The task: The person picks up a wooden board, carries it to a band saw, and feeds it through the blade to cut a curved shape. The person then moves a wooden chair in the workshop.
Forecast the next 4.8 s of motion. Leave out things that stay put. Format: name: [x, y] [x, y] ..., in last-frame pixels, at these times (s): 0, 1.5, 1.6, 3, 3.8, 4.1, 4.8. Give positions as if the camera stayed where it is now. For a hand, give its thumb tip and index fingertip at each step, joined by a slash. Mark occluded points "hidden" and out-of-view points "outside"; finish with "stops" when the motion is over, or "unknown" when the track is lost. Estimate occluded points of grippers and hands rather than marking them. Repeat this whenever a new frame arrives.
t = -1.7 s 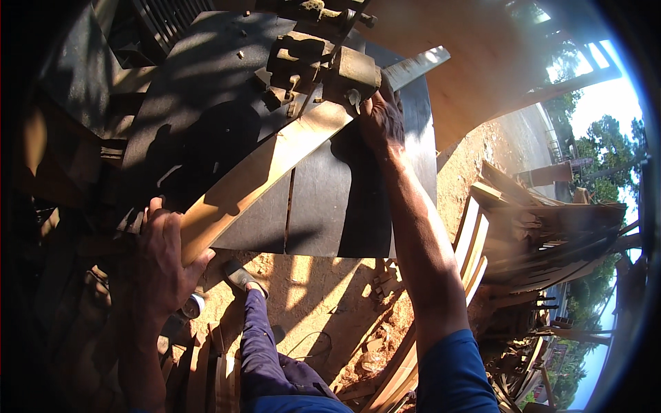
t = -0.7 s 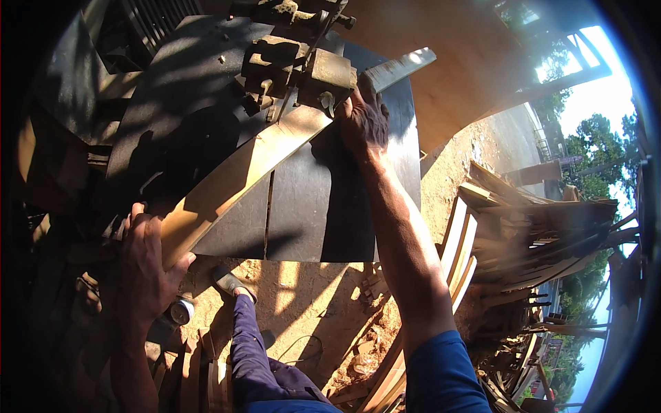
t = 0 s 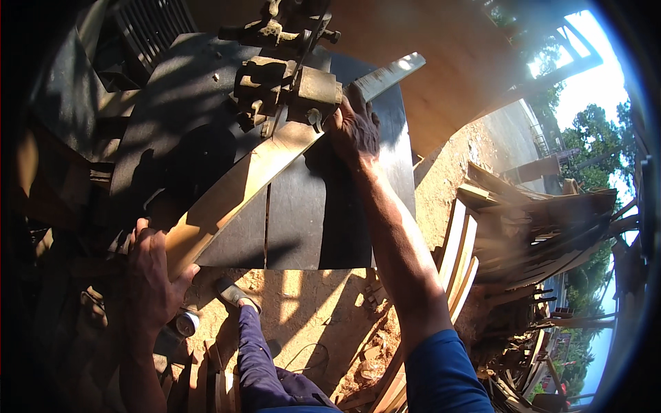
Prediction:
curved wooden board with notched ends: [299, 134] [346, 226] [349, 217] [370, 158] [383, 141] [394, 140] [384, 132]
left hand: [187, 270]/[158, 231] [218, 336]/[200, 317] [209, 334]/[195, 318] [239, 236]/[236, 224] [241, 217]/[248, 201] [240, 208]/[247, 197] [260, 194]/[259, 181]
right hand: [329, 105]/[333, 92] [386, 187]/[385, 171] [387, 179]/[384, 165] [427, 130]/[421, 136] [426, 135]/[422, 138] [425, 127]/[423, 129] [430, 112]/[426, 119]

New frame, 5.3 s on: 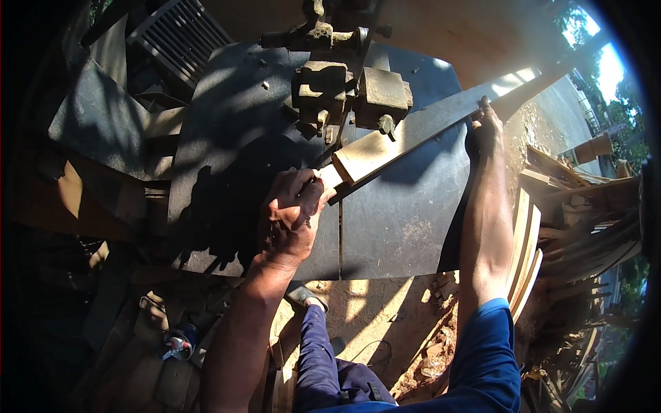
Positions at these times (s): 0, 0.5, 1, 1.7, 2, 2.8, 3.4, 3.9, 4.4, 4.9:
curved wooden board with notched ends: [438, 117] [434, 119] [436, 117] [430, 112] [430, 110] [431, 109] [426, 107] [423, 108] [424, 104] [431, 107]
right hand: [487, 99]/[480, 102] [481, 96]/[476, 102] [482, 97]/[476, 99] [467, 109]/[468, 94] [462, 103]/[469, 90] [464, 98]/[472, 86] [459, 96]/[468, 83] [457, 98]/[464, 83] [461, 92]/[468, 80] [469, 85]/[465, 89]

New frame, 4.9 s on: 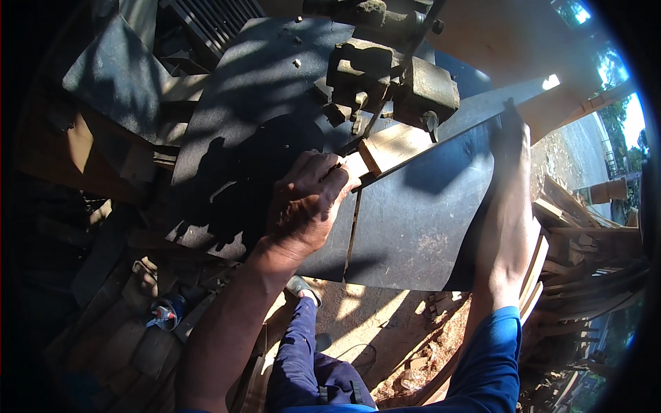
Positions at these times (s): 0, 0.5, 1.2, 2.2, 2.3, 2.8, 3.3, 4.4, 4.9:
curved wooden board with notched ends: [467, 114] [469, 116] [470, 106] [461, 110] [467, 112] [470, 109] [464, 111] [460, 105] [458, 103]
right hand: [506, 100]/[501, 103] [510, 102]/[507, 103] [510, 96]/[501, 102] [503, 106]/[506, 100] [503, 98]/[501, 98] [506, 99]/[504, 101] [500, 101]/[503, 100] [491, 103]/[501, 91] [491, 104]/[499, 87]

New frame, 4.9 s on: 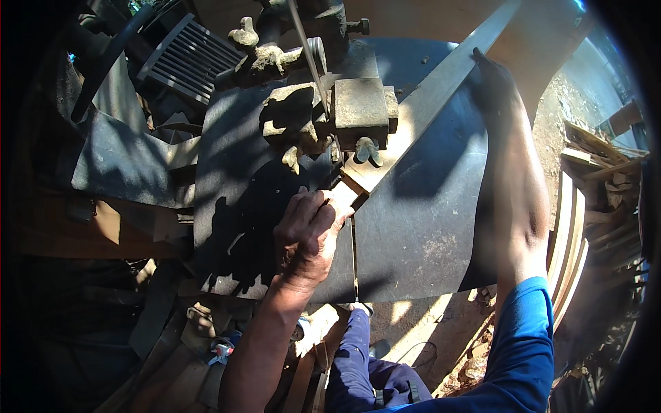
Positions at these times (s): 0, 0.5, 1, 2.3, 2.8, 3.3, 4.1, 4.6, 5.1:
curved wooden board with notched ends: [435, 90] [438, 90] [436, 91] [448, 77] [441, 78] [440, 80] [441, 109] [482, 145] [474, 147]
left hand: [345, 216]/[335, 207] [348, 213]/[339, 202] [345, 213]/[337, 202] [348, 209]/[344, 204] [347, 208]/[337, 204] [348, 208]/[337, 202] [363, 231]/[358, 219] [372, 276]/[368, 260] [353, 270]/[349, 266]
right hand: [476, 74]/[478, 53] [473, 54]/[475, 56] [469, 53]/[475, 60] [487, 62]/[486, 55] [531, 169]/[525, 163] [508, 118]/[504, 121] [502, 71]/[495, 69] [510, 83]/[510, 84] [508, 82]/[501, 85]

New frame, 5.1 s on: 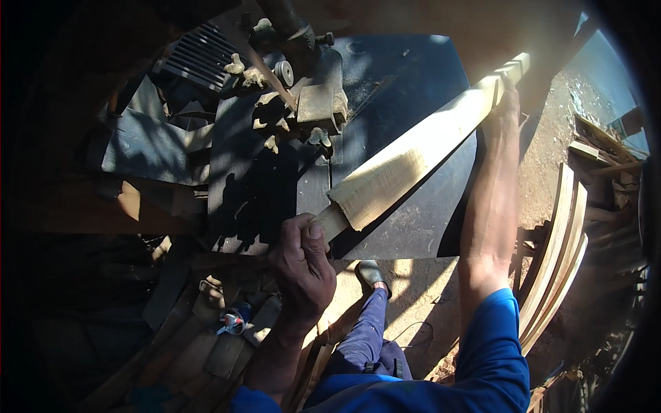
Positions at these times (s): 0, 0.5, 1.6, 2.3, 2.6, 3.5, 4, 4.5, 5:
curved wooden board with notched ends: [442, 132] [457, 144] [532, 233] [396, 291] [506, 323] [416, 324] [458, 205] [460, 171] [452, 138]
left hand: [314, 226]/[315, 225] [320, 245]/[323, 243] [263, 332]/[254, 311] [286, 384]/[270, 367] [313, 395]/[299, 380] [204, 325]/[184, 307] [297, 264]/[286, 246] [316, 259]/[306, 243] [319, 226]/[312, 213]
right hand: [493, 71]/[488, 74] [510, 72]/[497, 76] [460, 306]/[474, 253] [333, 364]/[309, 346] [419, 369]/[375, 345] [489, 296]/[511, 276] [517, 171]/[521, 159] [516, 139]/[507, 141] [508, 107]/[498, 103]

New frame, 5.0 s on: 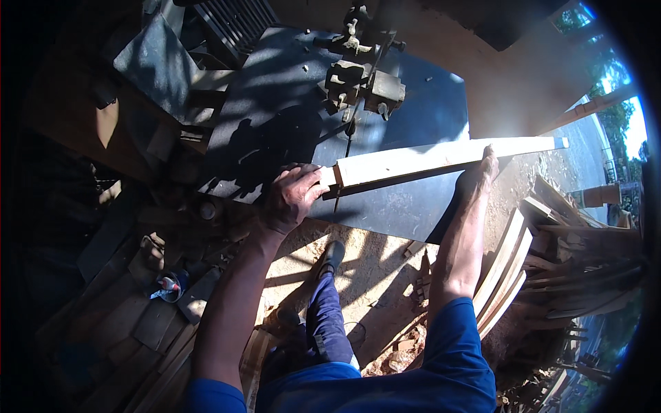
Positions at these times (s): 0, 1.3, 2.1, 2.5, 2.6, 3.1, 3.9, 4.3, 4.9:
curved wooden board with notched ends: [449, 154] [451, 141] [446, 137] [447, 135] [446, 134] [446, 134] [441, 133] [445, 132] [441, 119]
left hand: [325, 190]/[324, 177] [330, 163]/[335, 143] [332, 152]/[336, 133] [331, 149]/[335, 132] [331, 148]/[335, 132] [330, 149]/[332, 132] [329, 150]/[331, 133] [334, 154]/[335, 137] [335, 159]/[334, 142]
right hand: [492, 147]/[484, 142] [504, 141]/[490, 132] [507, 136]/[494, 133] [507, 135]/[494, 131] [506, 135]/[494, 131] [504, 130]/[492, 126] [498, 128]/[486, 125] [497, 124]/[485, 120] [491, 110]/[480, 106]

